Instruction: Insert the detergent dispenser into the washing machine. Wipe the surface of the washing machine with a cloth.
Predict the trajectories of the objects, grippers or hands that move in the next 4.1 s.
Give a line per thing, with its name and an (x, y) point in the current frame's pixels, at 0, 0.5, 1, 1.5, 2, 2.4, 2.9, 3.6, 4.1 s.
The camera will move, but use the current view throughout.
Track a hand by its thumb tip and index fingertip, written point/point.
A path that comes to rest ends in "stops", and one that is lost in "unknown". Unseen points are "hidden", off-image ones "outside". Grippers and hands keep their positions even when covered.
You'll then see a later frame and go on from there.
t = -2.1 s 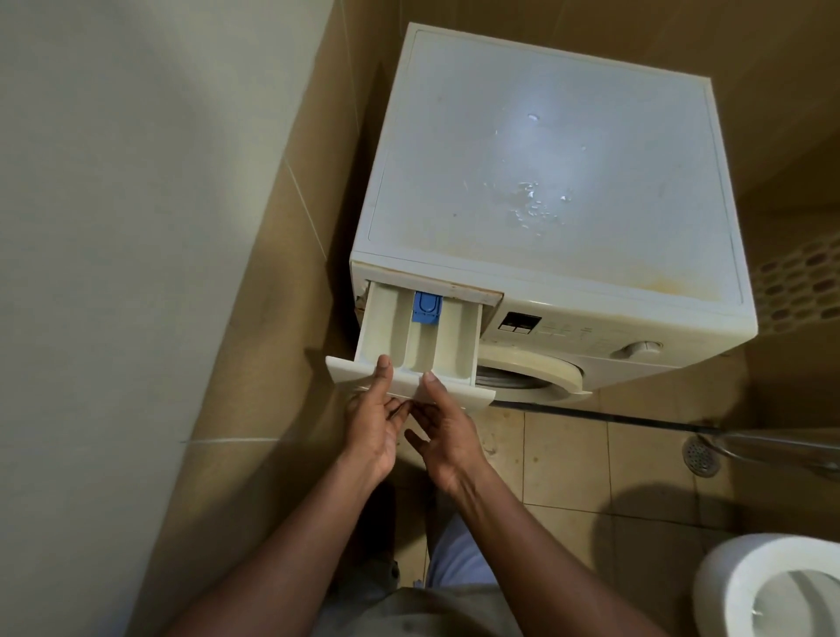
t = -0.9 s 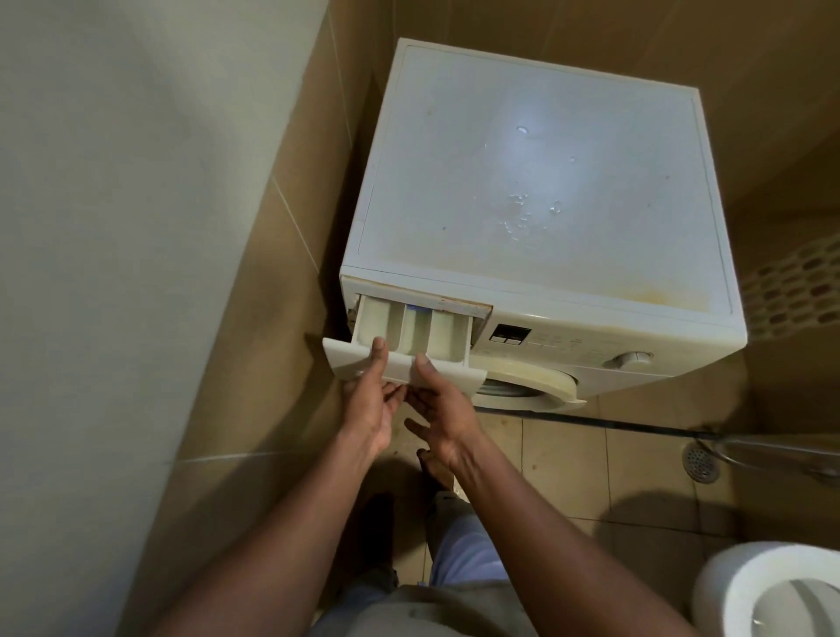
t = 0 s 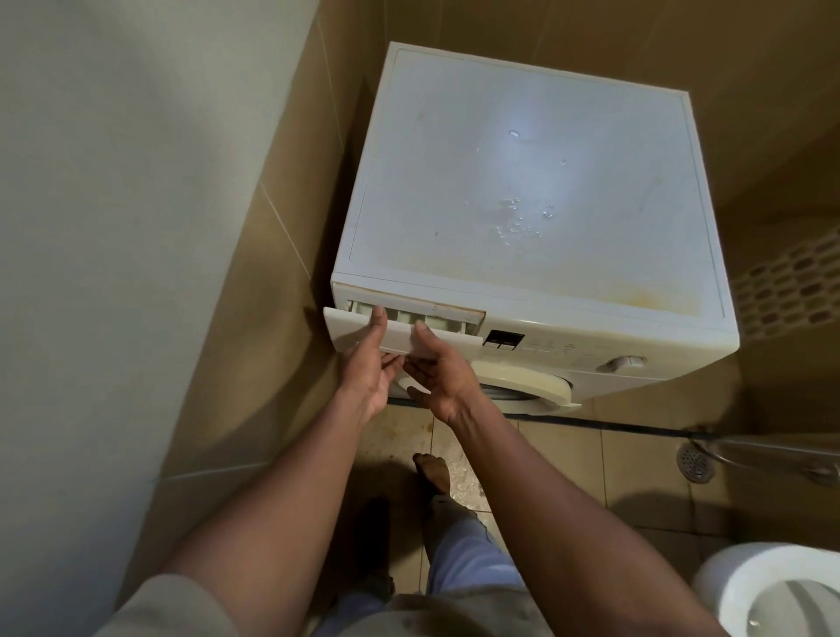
white detergent dispenser drawer: (403, 331) (405, 312) (397, 318) stops
left hand: (386, 313)/(391, 323) (389, 284)/(395, 296) (433, 348)/(422, 349) (806, 453)/(808, 421) unknown
right hand: (411, 327)/(403, 345) (413, 302)/(407, 322) (446, 353)/(466, 351) outside unknown

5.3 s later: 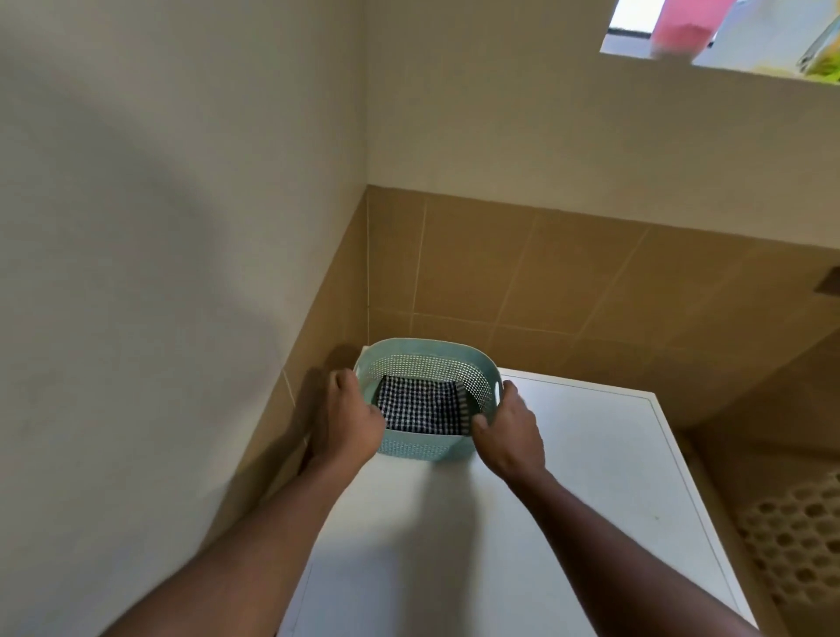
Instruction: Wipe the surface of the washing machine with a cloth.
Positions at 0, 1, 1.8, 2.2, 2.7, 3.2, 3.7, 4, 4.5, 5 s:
black and white checkered cloth: (423, 405) (454, 367) outside (672, 494) (713, 595) (559, 431) (624, 550) (505, 594) outside outside
left hand: (368, 407)/(357, 384) (461, 355)/(460, 357) outside outside/(662, 608) (610, 610)/(614, 565) (571, 588)/(575, 540) outside/(575, 607) outside outside outside
right hand: (482, 420)/(499, 387) (467, 386)/(444, 377) outside (653, 501)/(675, 468) (684, 614)/(687, 550) (544, 448)/(541, 408) (592, 566)/(611, 513) outside/(490, 563) outside outside

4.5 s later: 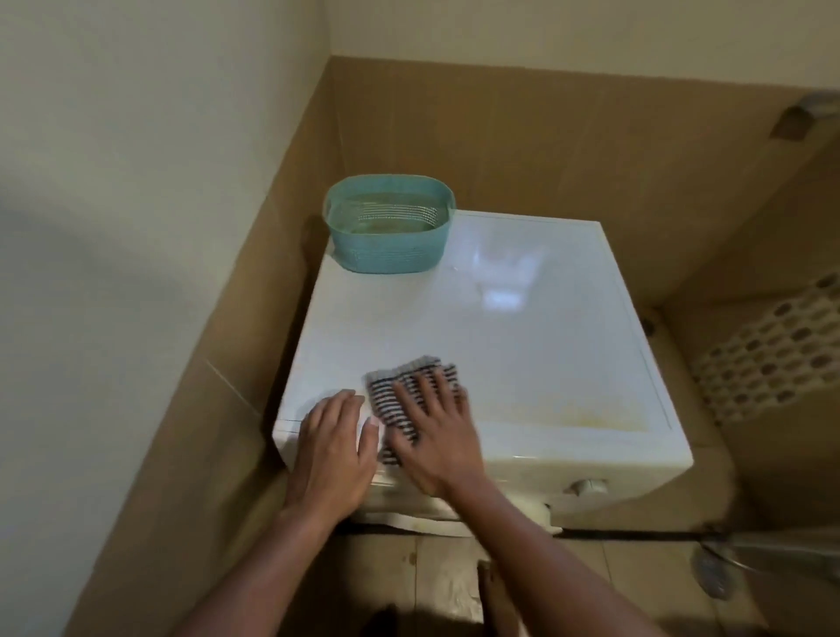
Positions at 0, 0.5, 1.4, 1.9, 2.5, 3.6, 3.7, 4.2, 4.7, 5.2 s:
teal plastic basket: (390, 223) (390, 223) (390, 223) (384, 137) (350, 146) (384, 255) stops
black and white checkered cloth: (412, 402) (560, 422) (420, 311) (387, 260) (342, 257) (311, 407) (303, 435) (281, 451) (344, 487) (355, 484)
left hand: (368, 417)/(361, 399) (464, 434)/(460, 412) (373, 210)/(375, 252) (367, 156)/(370, 157) (333, 158)/(335, 162) (272, 392)/(266, 383) (278, 443)/(280, 433) (324, 599)/(349, 571) (331, 604)/(328, 554) (318, 583)/(309, 547)
right hand: (390, 425)/(400, 379) (528, 425)/(562, 394) (400, 328)/(413, 297) (371, 276)/(378, 249) (325, 275)/(325, 251) (321, 464)/(288, 466) (345, 471)/(301, 482) (303, 484)/(257, 474) (357, 516)/(323, 494) (371, 508)/(333, 494)

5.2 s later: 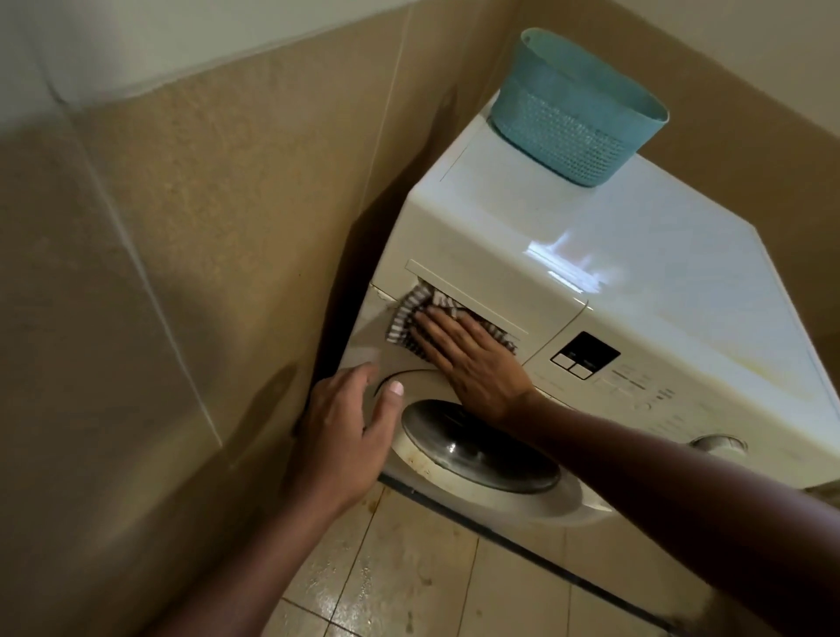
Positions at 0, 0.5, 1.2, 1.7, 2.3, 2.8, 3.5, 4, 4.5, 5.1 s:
black and white checkered cloth: (444, 324) (511, 270) (485, 286) (674, 411) (785, 486) (637, 413) (438, 315) (460, 224) (476, 354) outside
left hand: (393, 383)/(377, 355) (446, 395)/(427, 363) (434, 372)/(404, 325) (540, 430)/(517, 373) (649, 478)/(625, 415) unknown
right hand: (445, 364)/(416, 321) (488, 310)/(503, 256) (490, 315)/(478, 267) (617, 415)/(697, 398) (766, 470)/(817, 493) unknown

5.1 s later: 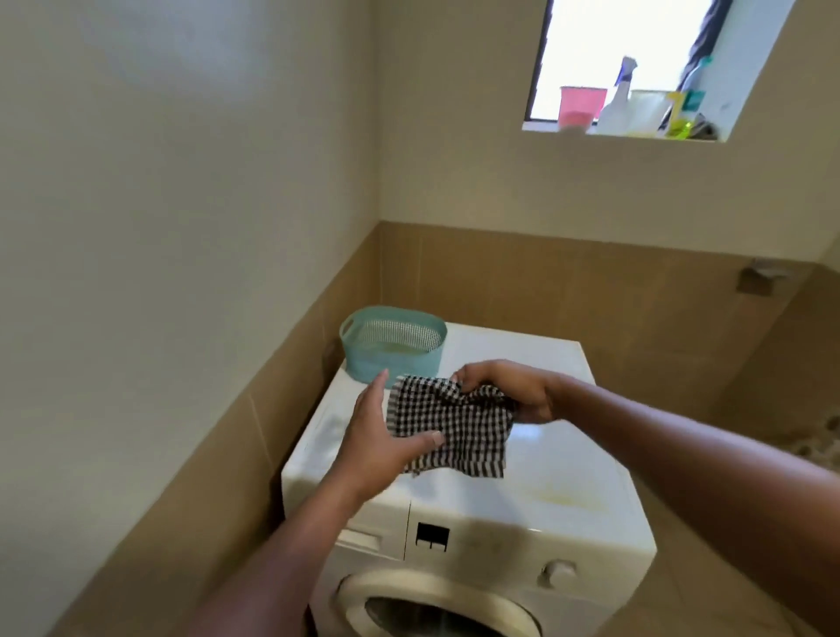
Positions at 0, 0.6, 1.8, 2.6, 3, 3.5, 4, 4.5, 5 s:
teal plastic basket: (392, 344) (392, 344) (392, 344) (440, 335) (672, 379) outside hidden hidden hidden
black and white checkered cloth: (451, 426) (446, 404) (394, 356) (440, 337) (440, 337) (440, 337) hidden hidden hidden
left hand: (442, 432)/(391, 368) (423, 346)/(398, 357) (371, 347)/(379, 352) (394, 307)/(393, 307) (593, 331)/(600, 334) outside unknown
right hand: (463, 393)/(450, 400) (457, 384)/(451, 396) (416, 361)/(416, 359) (495, 348)/(493, 351) (787, 415)/(775, 418) unknown

